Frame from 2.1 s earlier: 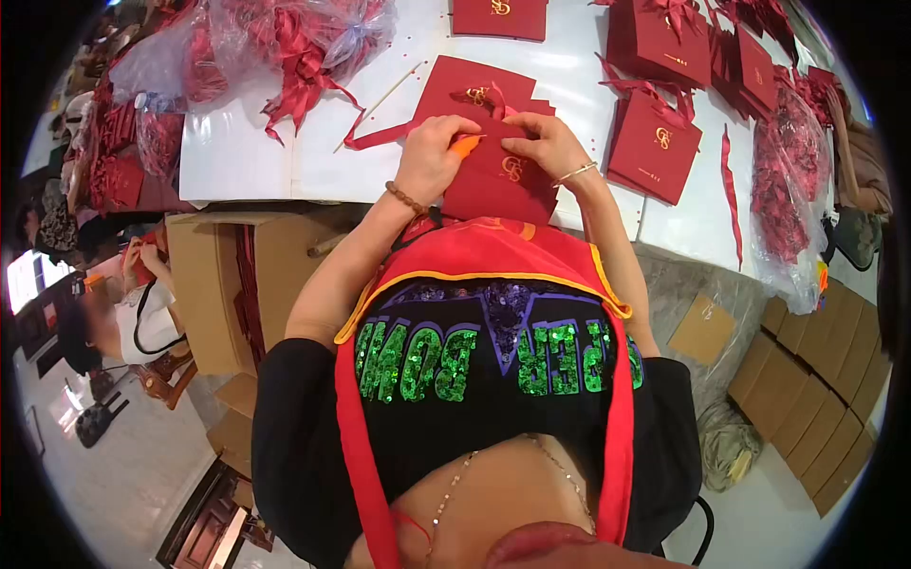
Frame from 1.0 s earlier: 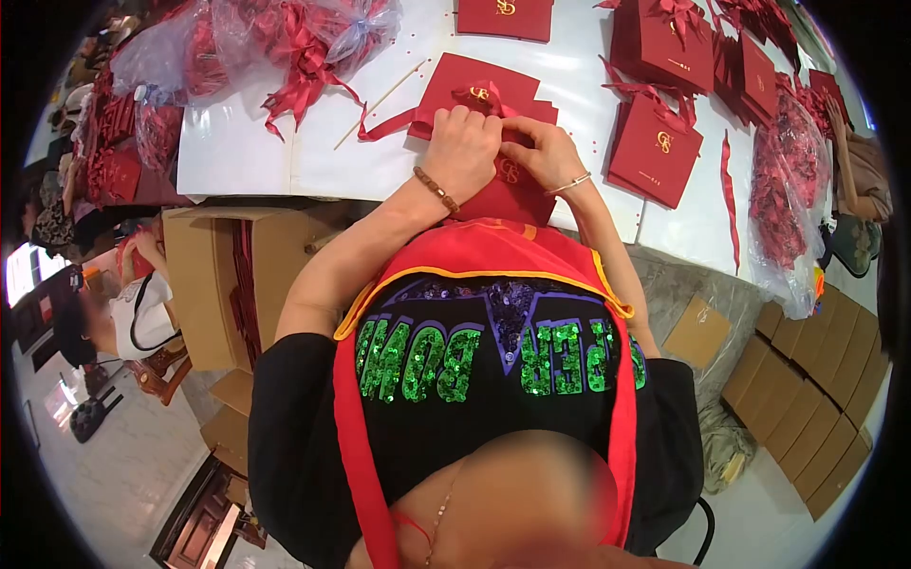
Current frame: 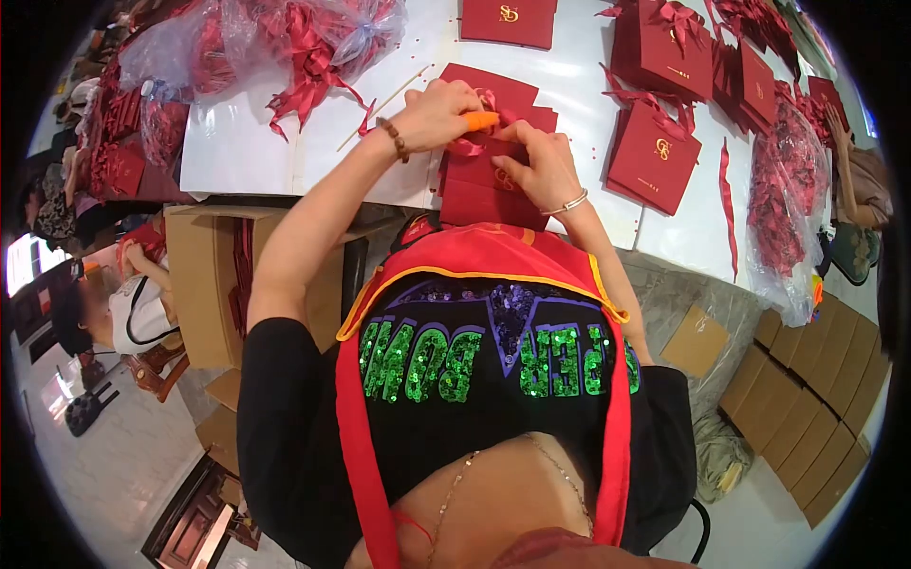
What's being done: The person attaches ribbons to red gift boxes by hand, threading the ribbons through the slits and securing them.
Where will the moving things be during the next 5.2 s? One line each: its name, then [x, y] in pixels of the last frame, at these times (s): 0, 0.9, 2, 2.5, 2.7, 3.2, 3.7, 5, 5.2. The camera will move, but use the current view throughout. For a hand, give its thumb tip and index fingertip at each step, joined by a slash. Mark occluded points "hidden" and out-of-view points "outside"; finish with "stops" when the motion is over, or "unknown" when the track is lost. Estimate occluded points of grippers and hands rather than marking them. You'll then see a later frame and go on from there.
red gift bag with gold logo: [492, 182] [491, 180] [499, 179] [495, 181] [496, 179] [500, 177] [499, 176] [515, 194] [513, 194]
red satin ribbon: [467, 142] [478, 141] [423, 135] [456, 139] [494, 125] [490, 128] [482, 134] [451, 143] [450, 143]
left hand: [482, 121]/[478, 119] [462, 122]/[462, 86] [327, 140]/[329, 128] [407, 86]/[424, 77] [473, 107]/[489, 96] [491, 130]/[495, 121] [482, 115]/[490, 104] [524, 154]/[529, 138] [527, 149]/[528, 137]
right hand: [499, 160]/[502, 138] [499, 154]/[503, 128] [503, 149]/[511, 126] [497, 149]/[509, 124] [500, 151]/[513, 129] [536, 159]/[546, 139] [540, 161]/[547, 147] [536, 164]/[541, 152] [534, 166]/[541, 152]

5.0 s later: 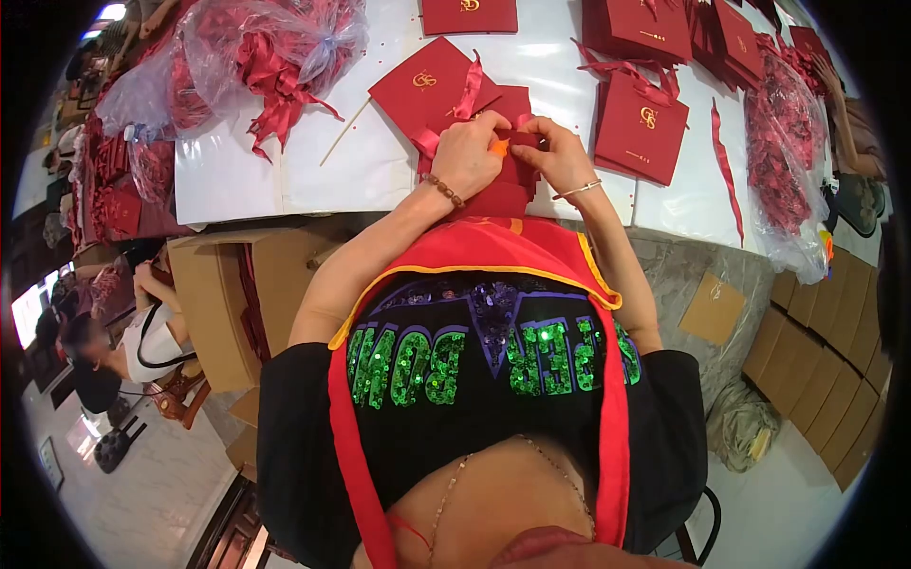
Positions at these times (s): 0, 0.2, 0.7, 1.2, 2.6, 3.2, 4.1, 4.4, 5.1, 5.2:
red gift bag with gold logo: [498, 185] [496, 185] [463, 179] [462, 175] [459, 175] [469, 162] [647, 122] stops
red satin ribbon: [431, 141] [430, 141] [477, 157] [484, 152] [439, 163] [477, 111] [629, 67] stops
red gift bag with gold logo: [427, 91] [427, 91] [427, 91] [427, 91] [427, 91] [427, 91] [427, 91] [435, 86] [465, 146] [464, 147]
left hand: [500, 143]/[504, 126] [502, 138]/[502, 125] [485, 123]/[478, 127] [488, 127]/[488, 132] [490, 106]/[484, 113] [424, 25]/[435, 22] [507, 145]/[512, 124] [408, 101]/[372, 83] [339, 115]/[340, 92] [325, 119]/[331, 103]
right hand: [516, 150]/[519, 137] [513, 153]/[519, 138] [505, 156]/[502, 136] [504, 154]/[501, 134] [493, 156]/[495, 133] [503, 155]/[521, 116] [677, 123]/[698, 108] [667, 114]/[696, 101] [462, 145]/[471, 90] [463, 149]/[467, 92]

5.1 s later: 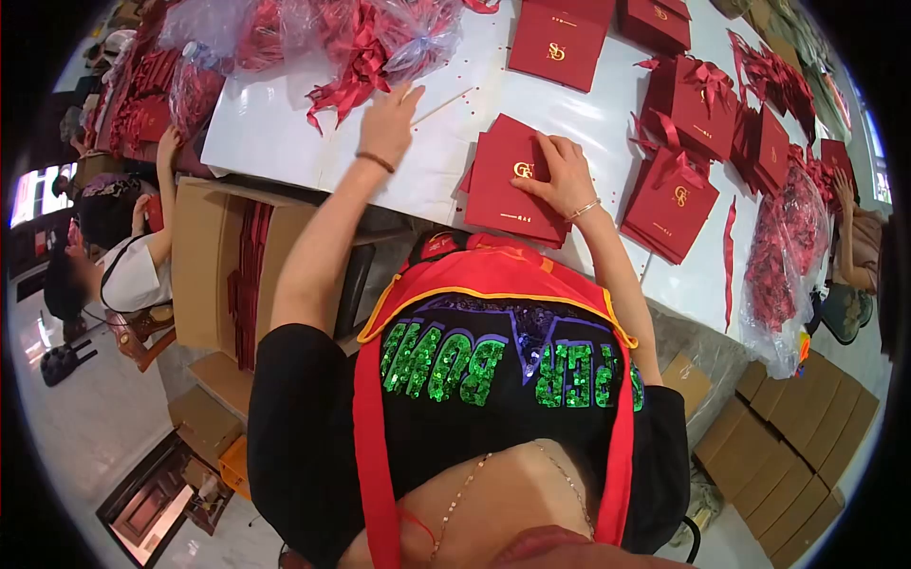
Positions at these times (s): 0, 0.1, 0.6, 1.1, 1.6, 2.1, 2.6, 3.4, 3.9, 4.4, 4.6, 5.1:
red gift bag with gold logo: [515, 182] [516, 182] [526, 210] [528, 212] stops
red satin ribbon: hidden hidden [417, 113] [451, 143] [453, 143] [449, 145] stops
left hand: [411, 113]/[420, 93] [394, 112]/[405, 99] [481, 185]/[481, 181] [508, 179]/[513, 166] [510, 183]/[514, 177] [519, 178]/[507, 176] [518, 176]/[508, 175] [514, 174]/[503, 172] [522, 176]/[513, 173] stops
right hand: [517, 180]/[539, 134] [517, 185]/[536, 135] [535, 187]/[548, 163] [535, 184]/[538, 167] [536, 184]/[535, 160] [538, 185]/[532, 166] [538, 188]/[533, 164] [537, 186]/[531, 163] [541, 184]/[532, 162] [540, 187]/[532, 164] [539, 182]/[537, 162] [533, 182]/[529, 160]

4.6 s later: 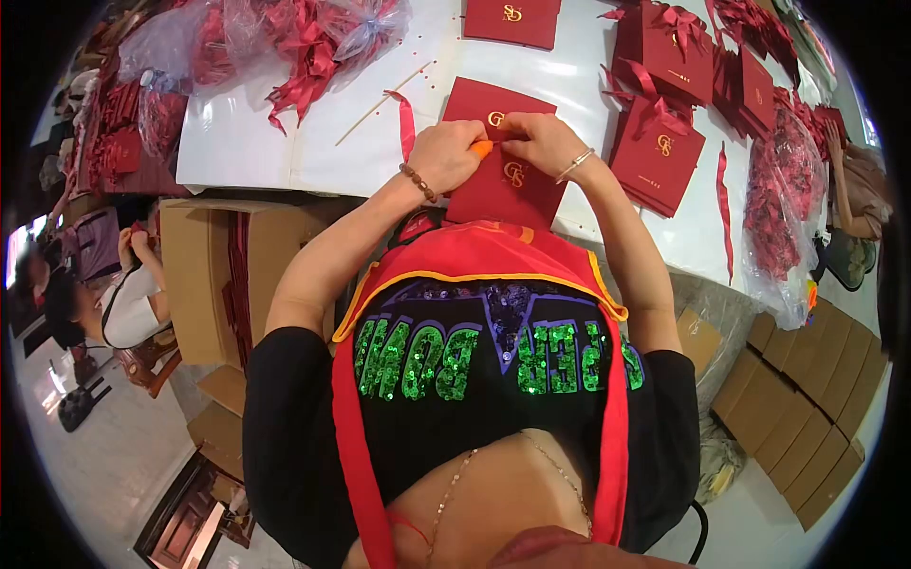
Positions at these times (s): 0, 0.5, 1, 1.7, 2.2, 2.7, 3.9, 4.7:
left hand: [487, 144]/[477, 142] [488, 142]/[477, 141] [486, 143]/[477, 143] [487, 148]/[479, 143] [491, 145]/[481, 143] [494, 144]/[481, 143] [494, 149]/[494, 142] [494, 158]/[490, 158]

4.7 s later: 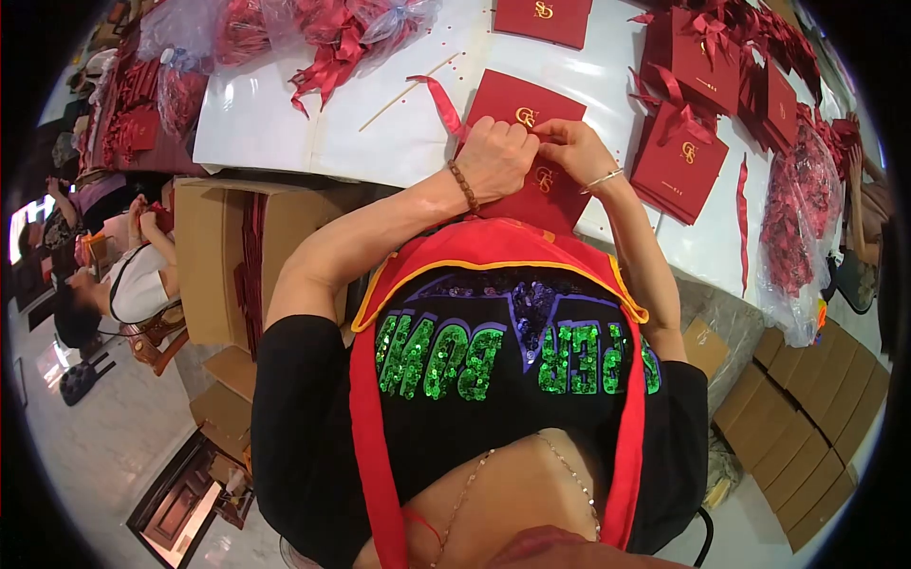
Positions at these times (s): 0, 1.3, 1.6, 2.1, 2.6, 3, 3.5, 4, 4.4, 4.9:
red gift bag with gold logo: [537, 189] [533, 189] [533, 191] [531, 185] [515, 176] [510, 175] [508, 180] [506, 179] [510, 176] [515, 173]
red satin ribbon: [446, 111] [449, 107] [449, 108] [446, 100] [439, 85] [437, 88] [456, 158] [469, 148] [476, 142] [461, 134]
left hand: [521, 153]/[517, 153] [522, 142]/[519, 138] [527, 149]/[524, 146] [524, 144]/[517, 133] [506, 138]/[508, 107] [492, 140]/[498, 114] [483, 117]/[484, 118] [512, 90]/[512, 97] [499, 110]/[497, 94] [438, 156]/[450, 102]
right hand: [537, 147]/[531, 136] [540, 146]/[534, 133] [539, 147]/[534, 134] [536, 145]/[530, 129] [518, 135]/[517, 121] [511, 137]/[511, 124] [503, 151]/[509, 133] [503, 153]/[507, 139] [527, 151]/[537, 135] [548, 157]/[555, 146]

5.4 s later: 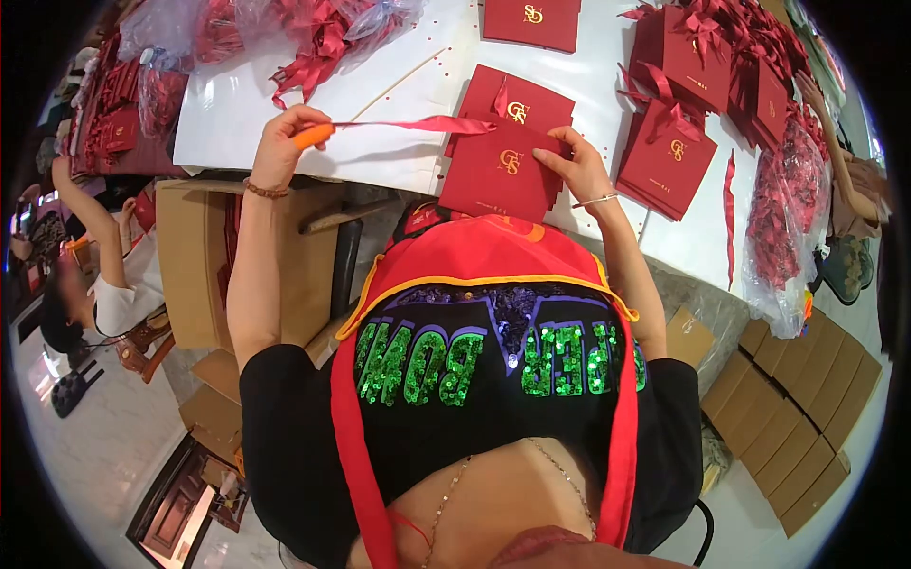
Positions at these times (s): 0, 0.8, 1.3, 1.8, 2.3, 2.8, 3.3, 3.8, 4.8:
red satin ribbon: [427, 125] [492, 101] [452, 127] [449, 132] [450, 133] [446, 134] stops
left hand: [329, 135]/[332, 126] [510, 130]/[512, 121] [516, 145]/[519, 135] [511, 149]/[519, 140] [518, 150]/[518, 147] [514, 144]/[512, 140] [515, 141]/[514, 137] [510, 156]/[507, 154] [506, 147]/[504, 144]

